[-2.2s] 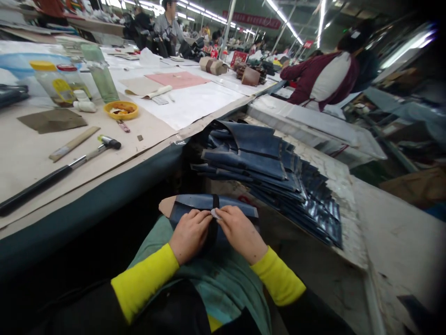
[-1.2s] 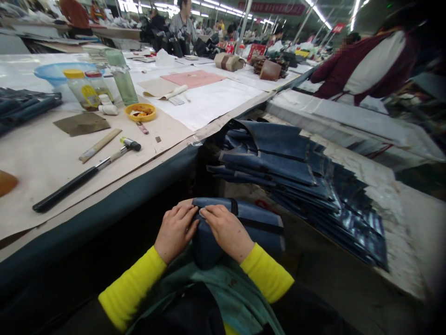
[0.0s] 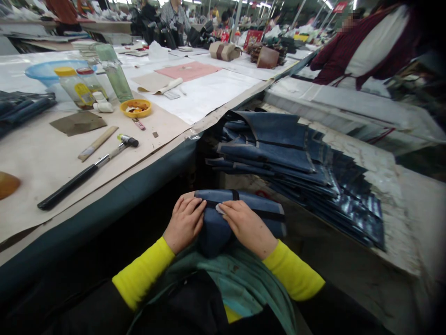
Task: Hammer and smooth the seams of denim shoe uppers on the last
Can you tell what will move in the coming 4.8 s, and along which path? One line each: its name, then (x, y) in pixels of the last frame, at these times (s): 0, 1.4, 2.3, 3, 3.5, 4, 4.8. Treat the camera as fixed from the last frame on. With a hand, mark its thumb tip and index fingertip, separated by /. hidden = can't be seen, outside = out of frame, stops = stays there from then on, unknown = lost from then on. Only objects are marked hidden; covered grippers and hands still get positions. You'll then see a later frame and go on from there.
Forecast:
mallet with black handle: (94, 167) (92, 164) (185, 217) (215, 223) (214, 226) (225, 221) (245, 217)
tan flat last board: (188, 195) (187, 202) (188, 201) (192, 202) (193, 205) stops
small white smoothing tool: (220, 208) (244, 228) (245, 233) stops
left hand: (202, 215)/(207, 203) (96, 168)/(90, 171) (175, 228)/(175, 232) (203, 231)/(202, 234) (200, 233)/(197, 238) (212, 228)/(207, 232) (226, 222)/(218, 229)
right hand: (225, 214)/(216, 207) (248, 238)/(244, 219) (255, 243)/(247, 223) (257, 243)/(247, 223) (257, 243)/(248, 223) (257, 244)/(248, 224) (255, 240)/(248, 222)

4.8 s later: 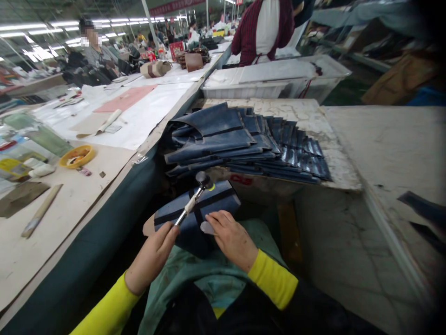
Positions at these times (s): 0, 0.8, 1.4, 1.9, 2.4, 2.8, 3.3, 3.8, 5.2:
mallet with black handle: (179, 221) (204, 210) (164, 239) (114, 228) (36, 227) (17, 239) stops
blue denim shoe upper: (197, 214) (195, 206) (198, 214) (199, 214) (197, 215) (198, 202) (203, 206) (206, 210) (206, 210)
tan flat last board: (149, 227) (150, 229) (148, 230) (147, 229) (147, 231) (148, 231) (148, 231) (148, 232) (138, 239)
small white smoothing tool: (207, 228) (207, 229) (207, 231) (201, 223) (191, 219) (188, 216) (213, 236) (225, 244) (212, 192)
left hand: (177, 231)/(176, 240) (203, 215)/(198, 221) (160, 244)/(164, 243) (125, 232)/(128, 237) (55, 224)/(50, 224) (171, 203)/(177, 192) (197, 208)/(201, 200) (197, 208)/(200, 198) (204, 232)/(191, 198)
right hand: (215, 232)/(205, 218) (217, 231)/(205, 218) (216, 232)/(204, 218) (208, 224)/(197, 214) (201, 219)/(190, 209) (199, 216)/(191, 213) (225, 231)/(205, 220) (225, 233)/(209, 223) (203, 190)/(207, 200)

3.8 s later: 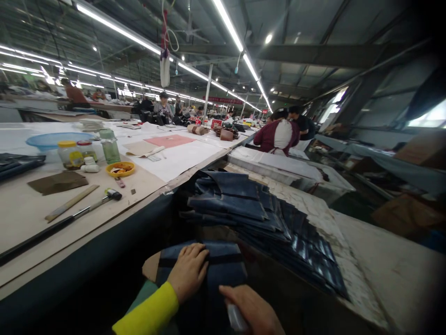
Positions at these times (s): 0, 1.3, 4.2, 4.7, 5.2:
blue denim shoe upper: (208, 270) (210, 269) outside stops
tan flat last board: (151, 267) (154, 268) (192, 271) stops
small white smoothing tool: (236, 317) (238, 252) (281, 318) (266, 301) (253, 286)
left hand: (206, 263)/(210, 252) (210, 294)/(207, 248) (220, 254)/(213, 257) (221, 250)/(213, 260) (221, 249)/(214, 259)
right hand: (237, 304)/(224, 285) (232, 247)/(232, 258) (263, 299)/(255, 299) unknown

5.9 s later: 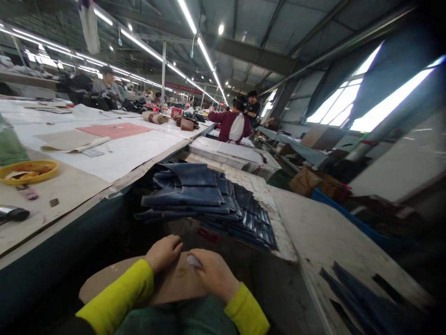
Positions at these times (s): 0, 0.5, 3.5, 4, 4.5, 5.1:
blue denim shoe upper: (192, 177) (199, 175) (175, 304) (164, 308) (167, 307) (163, 313)
tan flat last board: (157, 280) (175, 276) hidden hidden (104, 281) (97, 283)
small white smoothing tool: (194, 262) (216, 215) (226, 246) (212, 260) (222, 295) (216, 299)
left hand: (182, 243)/(181, 248) (193, 206)/(197, 196) unknown
right hand: (200, 265)/(191, 258) (216, 218)/(211, 212) (218, 247)/(214, 246) (211, 256)/(206, 254) (219, 290)/(214, 277) (212, 296)/(209, 289)

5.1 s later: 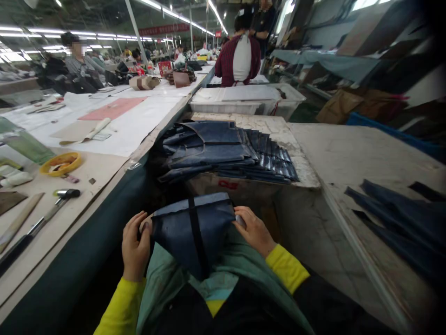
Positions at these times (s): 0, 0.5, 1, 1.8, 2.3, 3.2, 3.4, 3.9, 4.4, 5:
blue denim shoe upper: (194, 228) (190, 225) (187, 217) (191, 218) (190, 216) (190, 216) (190, 217) (192, 217) (189, 219) (191, 222)
small white smoothing tool: (240, 221) (241, 226) hidden hidden (243, 236) (245, 181) (231, 193) (227, 203) (210, 207) (198, 211)
left hand: (147, 223)/(146, 214) (219, 211)/(219, 197) (224, 222)/(223, 203) (221, 220)/(224, 206) (217, 219)/(222, 207) (231, 215)/(230, 202) (227, 215)/(228, 203) (219, 216)/(223, 206) (206, 220)/(209, 209) (187, 225)/(187, 210)
right hand: (235, 220)/(232, 216) (236, 228)/(232, 216) (219, 232)/(211, 227) unknown

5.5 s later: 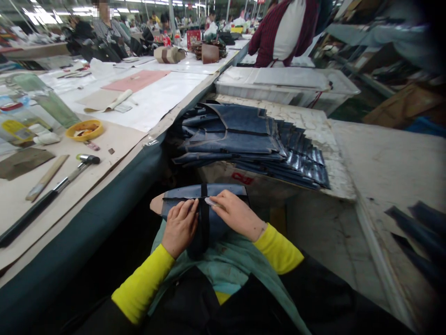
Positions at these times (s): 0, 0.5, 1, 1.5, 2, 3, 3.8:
blue denim shoe upper: (203, 210) (203, 211) (204, 206) (204, 206) (201, 209) (193, 211) (202, 212)
small white smoothing tool: (209, 201) (209, 203) (208, 199) (207, 195) (195, 199) (166, 200) (205, 202)
left hand: (196, 216)/(199, 201) (201, 207)/(205, 202) (200, 212)/(205, 205) (199, 212)/(204, 202) (187, 211)/(191, 201) (164, 210)/(166, 202) (168, 210)/(172, 201)
right hand: (214, 207)/(209, 201) (213, 207)/(210, 205) (211, 203)/(207, 199) (212, 201)/(205, 194) (200, 203)/(193, 201) (169, 204)/(166, 204) (209, 206)/(203, 207)

